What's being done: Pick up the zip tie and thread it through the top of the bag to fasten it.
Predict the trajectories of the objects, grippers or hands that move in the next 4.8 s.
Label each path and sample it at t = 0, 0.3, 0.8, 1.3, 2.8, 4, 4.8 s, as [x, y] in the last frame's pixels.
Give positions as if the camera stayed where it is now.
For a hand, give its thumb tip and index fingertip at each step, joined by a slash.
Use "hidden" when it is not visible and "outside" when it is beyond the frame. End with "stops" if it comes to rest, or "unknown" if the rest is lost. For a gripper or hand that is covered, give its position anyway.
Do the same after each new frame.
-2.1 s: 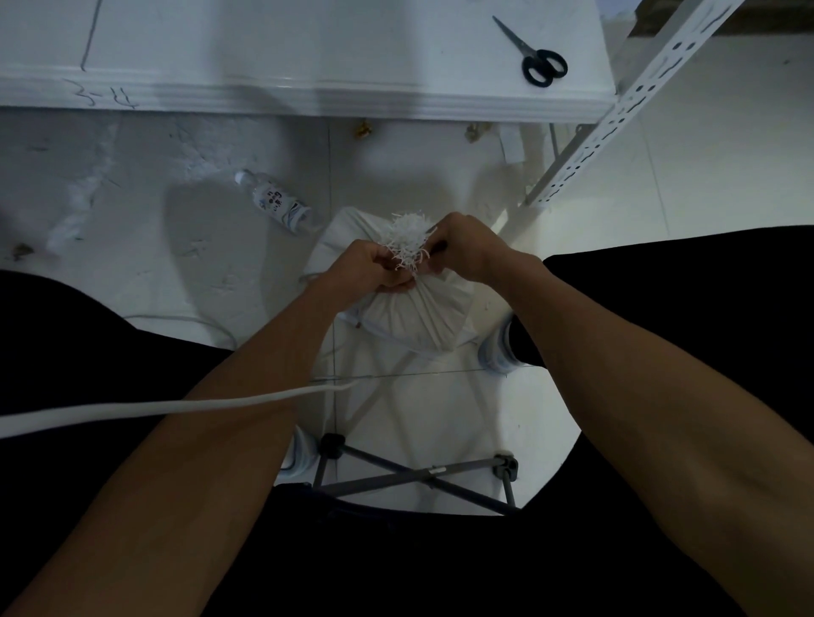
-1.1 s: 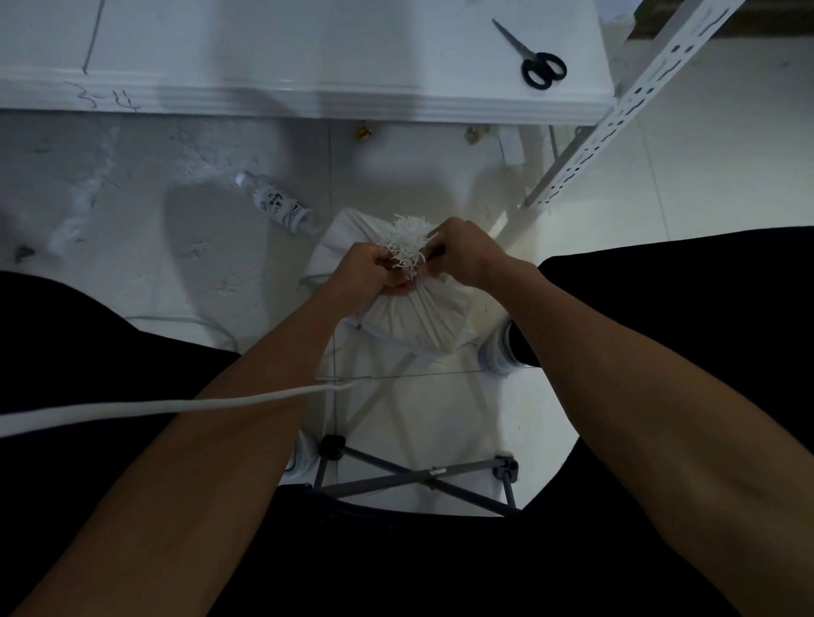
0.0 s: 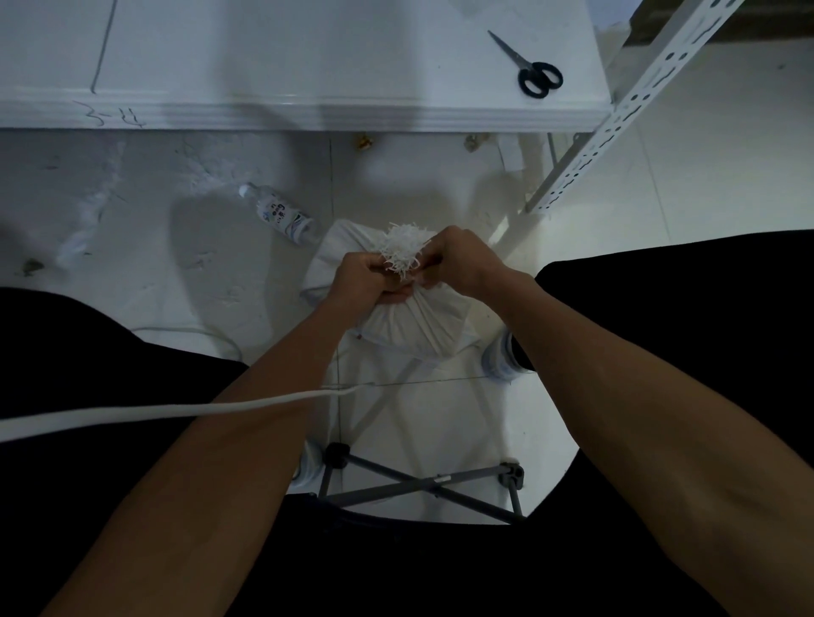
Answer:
white zip tie: [410, 280] [408, 277] [411, 273] [408, 272] [406, 270] [403, 267] [397, 264]
left hand: [411, 281]/[409, 268] [410, 277]/[406, 265] [417, 284]/[401, 268] [411, 283]/[397, 268] stops
right hand: [427, 285]/[414, 271] [421, 283]/[415, 273] [423, 279]/[418, 277] [418, 279]/[419, 281] [409, 263]/[416, 243] [408, 262]/[410, 213] [403, 262]/[391, 241]

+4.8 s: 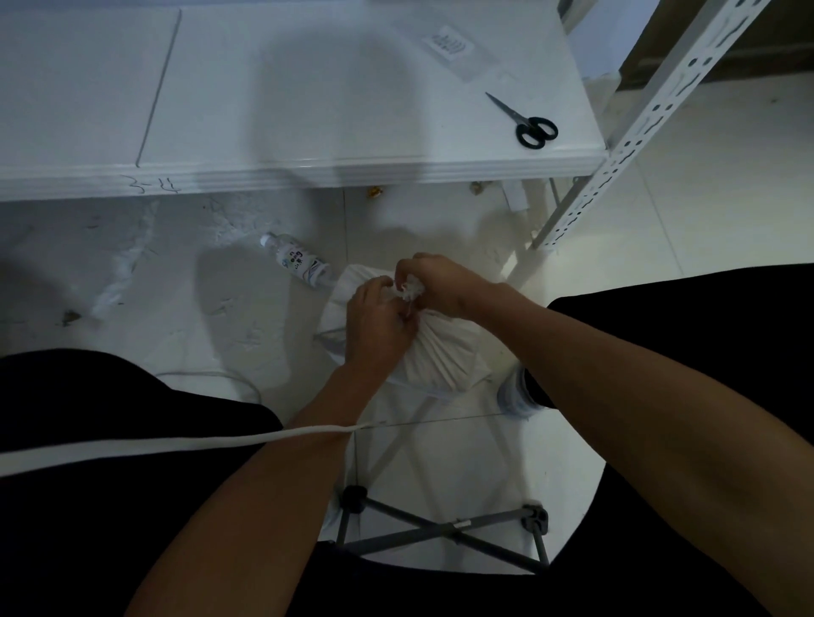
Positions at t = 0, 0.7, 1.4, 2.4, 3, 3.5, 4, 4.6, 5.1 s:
white zip tie: [410, 307] [404, 299] [407, 304] [409, 314] [400, 317] stops
left hand: [413, 320]/[405, 314] [428, 295]/[406, 287] [424, 303]/[405, 294] [404, 317]/[406, 321] [389, 325]/[390, 313] [388, 323]/[398, 323] [407, 307]/[397, 314] [398, 320]/[407, 332] [394, 330]/[400, 343]
right hand: [416, 305]/[404, 285] [419, 289]/[406, 283] [421, 281]/[406, 281] [418, 315]/[411, 297] [393, 319]/[402, 304] [410, 318]/[410, 311] [416, 317]/[410, 308] [415, 318]/[411, 311] [415, 320]/[410, 315]

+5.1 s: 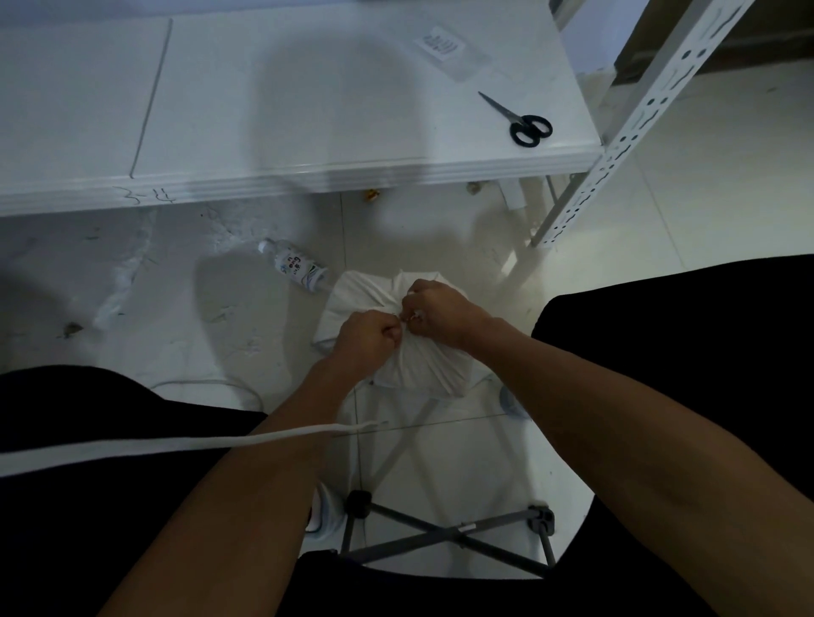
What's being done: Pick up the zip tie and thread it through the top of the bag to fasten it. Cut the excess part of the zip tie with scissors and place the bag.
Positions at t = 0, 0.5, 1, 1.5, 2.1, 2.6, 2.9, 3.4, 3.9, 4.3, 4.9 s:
black-handled scissors: [520, 121] [520, 121] [520, 121] [520, 121] [521, 116] [518, 129] [483, 146] [436, 297] [443, 354] [431, 348] [428, 339]
left hand: [393, 334]/[399, 347] [388, 335]/[389, 348] [404, 340]/[406, 327] [424, 297]/[403, 304] [511, 112]/[499, 113] [510, 119]/[507, 105] [459, 155]/[456, 141] [408, 328]/[387, 328] [407, 321]/[406, 322] [401, 314]/[400, 318] [400, 326]/[396, 325]
right hand: [414, 323]/[408, 318] [415, 320]/[411, 317] [394, 243]/[398, 223] [474, 183]/[471, 178] [537, 116]/[539, 120] [515, 132]/[541, 115] [477, 152]/[505, 164] [429, 315]/[440, 324] [431, 358]/[447, 378] [419, 350]/[437, 370] [426, 337]/[434, 366]

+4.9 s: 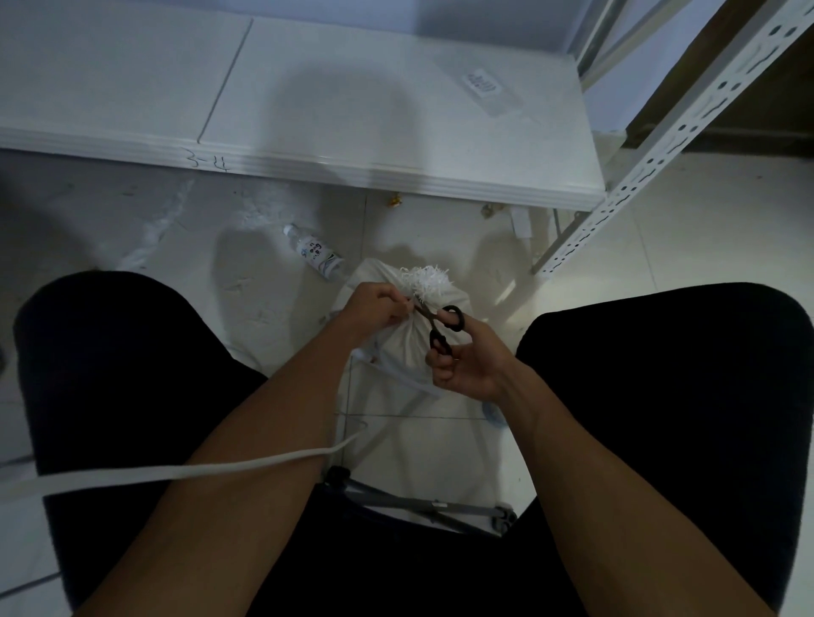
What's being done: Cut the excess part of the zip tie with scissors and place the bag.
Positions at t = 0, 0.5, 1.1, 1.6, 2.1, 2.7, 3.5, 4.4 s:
white woven bag: [404, 333] [404, 333] [404, 333] [404, 333] [404, 333] [404, 333] [404, 333] [415, 315]
black-handled scissors: [436, 322] [430, 318] [428, 324] [431, 336] [479, 245] [563, 164] [560, 155] [560, 155]
left hand: [410, 313]/[407, 309] [408, 317]/[408, 312] [408, 315]/[407, 310] [392, 301]/[390, 297] [459, 203]/[461, 205] [521, 218]/[523, 221] [431, 225]/[427, 232] [372, 275]/[355, 278]
right hand: [435, 320]/[438, 347] [425, 316]/[434, 336] [421, 324]/[436, 337] [418, 332]/[431, 358] [476, 261]/[485, 270] [565, 171]/[581, 164] [530, 210]/[528, 205] [463, 293]/[465, 313]

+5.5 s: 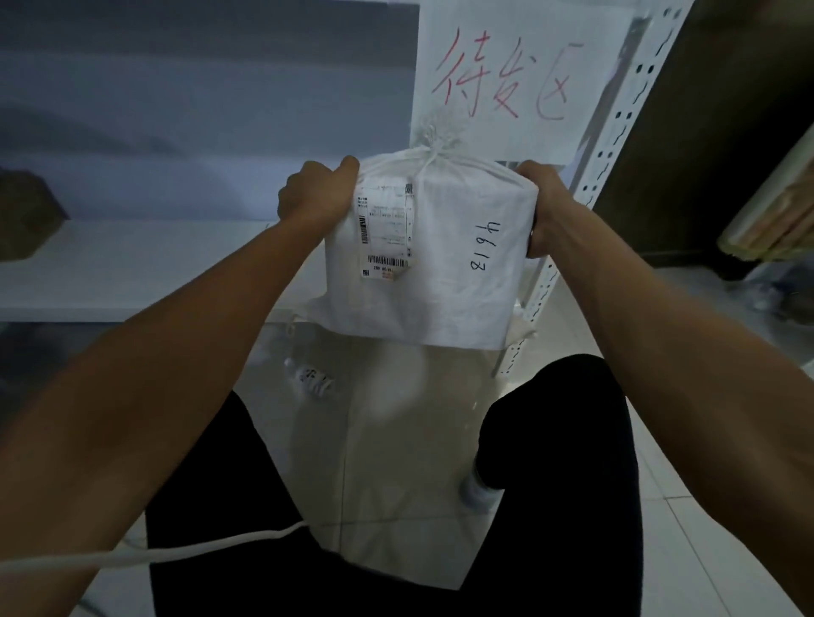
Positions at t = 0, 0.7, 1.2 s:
white woven bag: [426, 252] [407, 219] [410, 210]
left hand: [349, 160]/[334, 192] [351, 176]/[350, 196] [364, 171]/[360, 186]
right hand: [505, 190]/[515, 195] [465, 162]/[452, 175] [456, 173]/[456, 174]

